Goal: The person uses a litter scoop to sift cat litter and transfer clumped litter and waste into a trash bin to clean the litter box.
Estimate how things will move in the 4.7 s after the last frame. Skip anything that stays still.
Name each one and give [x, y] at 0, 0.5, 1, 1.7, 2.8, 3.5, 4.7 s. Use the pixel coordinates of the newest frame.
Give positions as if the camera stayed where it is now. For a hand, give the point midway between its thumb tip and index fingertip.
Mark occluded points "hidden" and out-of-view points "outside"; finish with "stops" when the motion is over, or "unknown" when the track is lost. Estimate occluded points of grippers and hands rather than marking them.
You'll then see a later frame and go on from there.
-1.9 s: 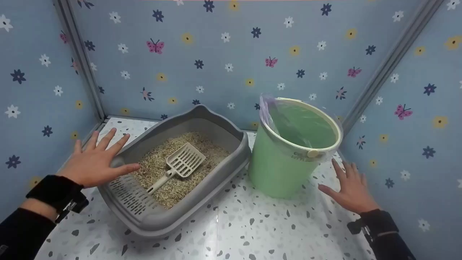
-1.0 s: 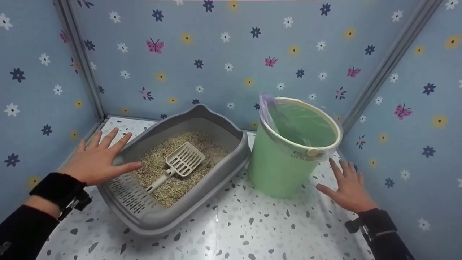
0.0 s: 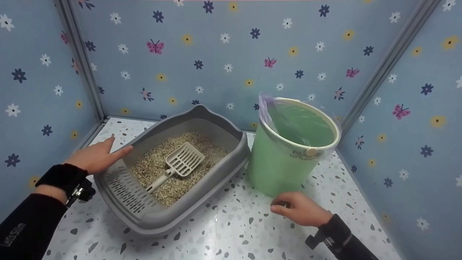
gray plastic litter box: [175, 171] [175, 171] [175, 171] [177, 172] [192, 175] [203, 179] [203, 180]
left hand: [116, 138] [111, 146] [111, 151] [113, 156] [138, 166] [150, 182] [156, 170]
right hand: [265, 204] [214, 203] [197, 202] [206, 197] [230, 201] [250, 195] [210, 185]

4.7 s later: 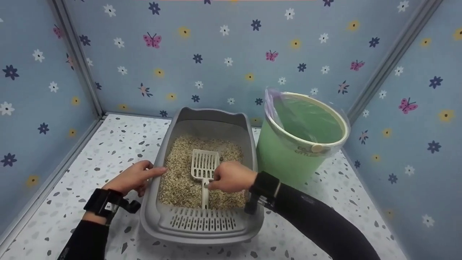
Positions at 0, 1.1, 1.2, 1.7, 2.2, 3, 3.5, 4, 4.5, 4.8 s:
beige slotted litter scoop: [205, 171] [205, 169] [204, 169] [201, 163] [218, 141] [223, 149] [225, 152] [224, 152] [220, 156] [218, 160]
right hand: [211, 184] [201, 190] [202, 189] [212, 171] [227, 137] [223, 130] [220, 134] [226, 138] [223, 147] [222, 151]

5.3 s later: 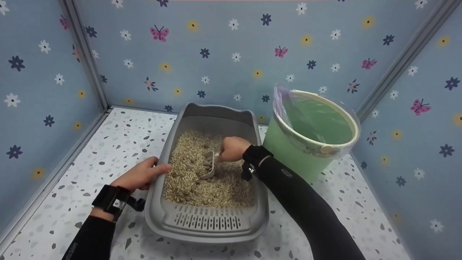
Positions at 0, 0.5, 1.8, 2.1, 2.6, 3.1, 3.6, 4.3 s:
beige slotted litter scoop: [208, 164] [202, 165] [198, 165] stops
right hand: [215, 158] [209, 160] [204, 163] [204, 162] [207, 163] stops

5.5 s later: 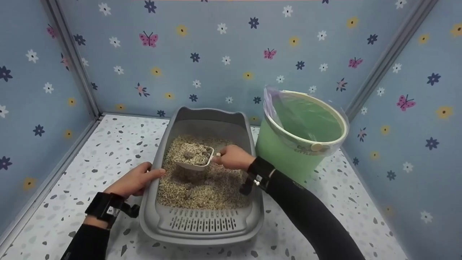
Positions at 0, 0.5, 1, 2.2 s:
beige slotted litter scoop: [200, 157] [201, 155] [208, 156] [222, 154]
right hand: [214, 157] [217, 157] [226, 158] [238, 157]

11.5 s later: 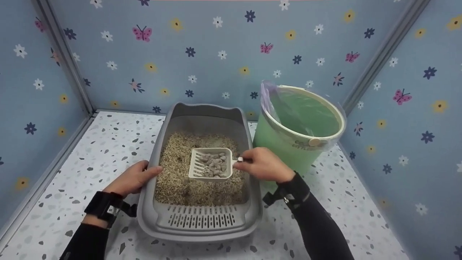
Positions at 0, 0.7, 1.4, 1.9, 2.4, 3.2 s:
beige slotted litter scoop: [216, 163] [216, 164] [221, 163] [230, 148] [286, 96] [295, 108]
right hand: [240, 164] [242, 163] [241, 163] [254, 149] [304, 108] [308, 113]

